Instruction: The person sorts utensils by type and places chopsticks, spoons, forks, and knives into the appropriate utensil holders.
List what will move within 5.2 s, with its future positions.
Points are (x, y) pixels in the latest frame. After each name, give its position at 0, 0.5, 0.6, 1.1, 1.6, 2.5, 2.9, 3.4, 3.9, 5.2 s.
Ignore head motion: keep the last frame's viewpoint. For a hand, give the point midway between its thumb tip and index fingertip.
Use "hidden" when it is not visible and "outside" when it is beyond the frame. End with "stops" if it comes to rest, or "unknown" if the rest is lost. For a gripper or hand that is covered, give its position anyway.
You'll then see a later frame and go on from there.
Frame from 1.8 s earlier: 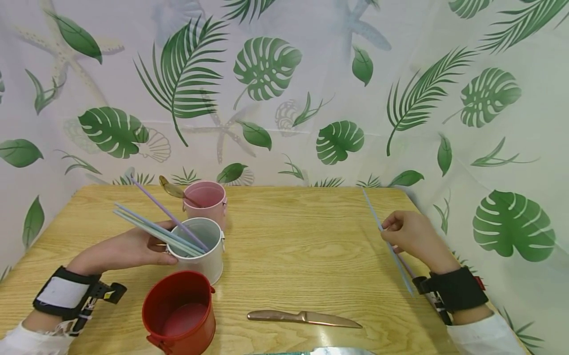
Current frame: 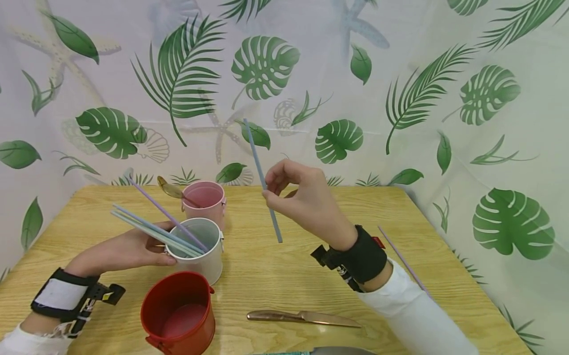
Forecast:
light blue straw: (263, 181) (240, 180) (235, 179) (220, 174) (206, 188) (177, 215) (172, 222) (167, 224) stops
right hand: (278, 189) (257, 190) (253, 189) (237, 187) (223, 196) (205, 220) (201, 226) (198, 227) (204, 227) (231, 224)

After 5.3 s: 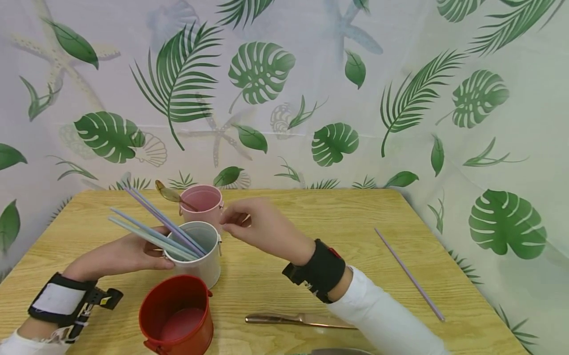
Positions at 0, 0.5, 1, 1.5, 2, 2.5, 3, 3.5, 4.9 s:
purple straw: (409, 274) (409, 274) (409, 274) (409, 274) (409, 274) (409, 274) (411, 262) (408, 262) (400, 244)
right hand: (236, 225) (292, 218) (346, 207) (390, 209) (402, 226) (397, 241) (399, 249) (397, 253) (392, 243)

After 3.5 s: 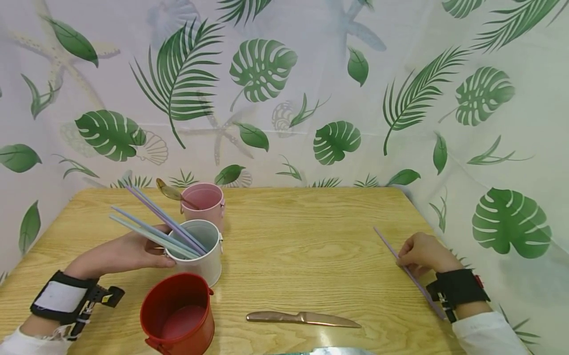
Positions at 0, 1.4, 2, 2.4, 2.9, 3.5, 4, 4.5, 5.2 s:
purple straw: (408, 271) (399, 255) (380, 236) (353, 210) (321, 192) (283, 186) (253, 188) (234, 184) (214, 181)
right hand: (398, 254) (393, 244) (374, 224) (355, 207) (328, 194) (294, 193) (267, 197) (251, 195) (231, 193)

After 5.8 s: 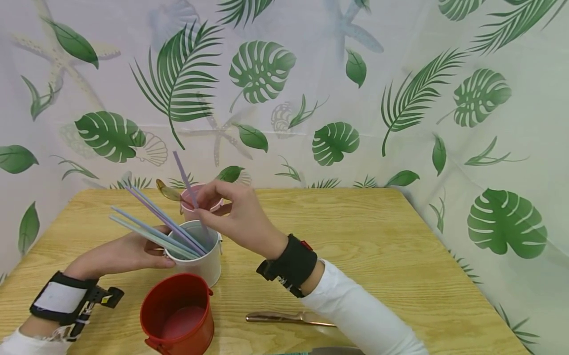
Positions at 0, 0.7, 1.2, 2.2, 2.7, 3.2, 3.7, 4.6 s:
purple straw: (193, 198) (176, 216) (170, 222) (168, 226) (169, 220) stops
left hand: (197, 240) (197, 239) (197, 241) (197, 241) (197, 242) (197, 241) (197, 242) (163, 265)
right hand: (214, 207) (204, 223) (200, 231) (199, 232) (203, 230) (238, 226) (288, 234) (301, 250)

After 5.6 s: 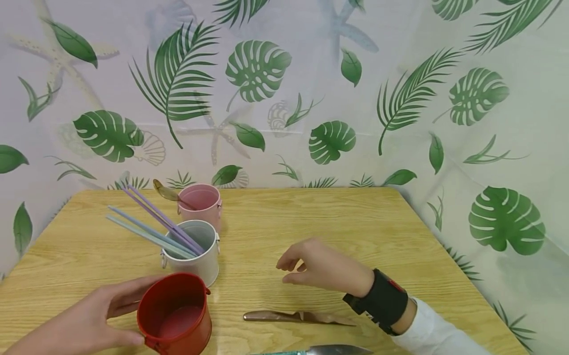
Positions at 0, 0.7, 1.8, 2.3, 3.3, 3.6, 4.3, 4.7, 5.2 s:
copper-colored knife: (300, 317) (300, 317) (300, 318) (300, 318) (272, 310) (273, 308) (266, 269) (257, 261) (227, 237)
right hand: (290, 268) (279, 291) (284, 307) (284, 307) (286, 301) (287, 297) (277, 264) (262, 252) (245, 224)

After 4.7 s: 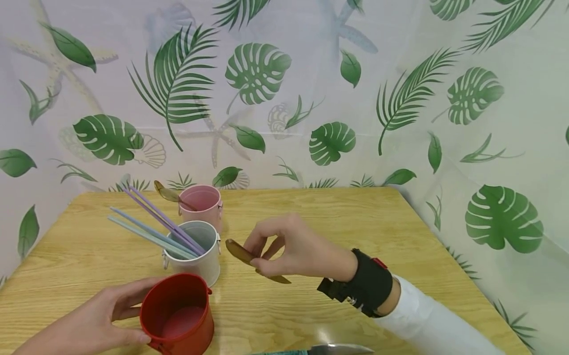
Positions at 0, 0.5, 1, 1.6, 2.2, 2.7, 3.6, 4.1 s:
copper-colored knife: (258, 263) (228, 240) (208, 231) (177, 277) (175, 303) (174, 327) (170, 333) (171, 333)
right hand: (263, 254) (246, 227) (229, 217) (198, 270) (198, 295) (193, 319) (183, 330) (187, 330)

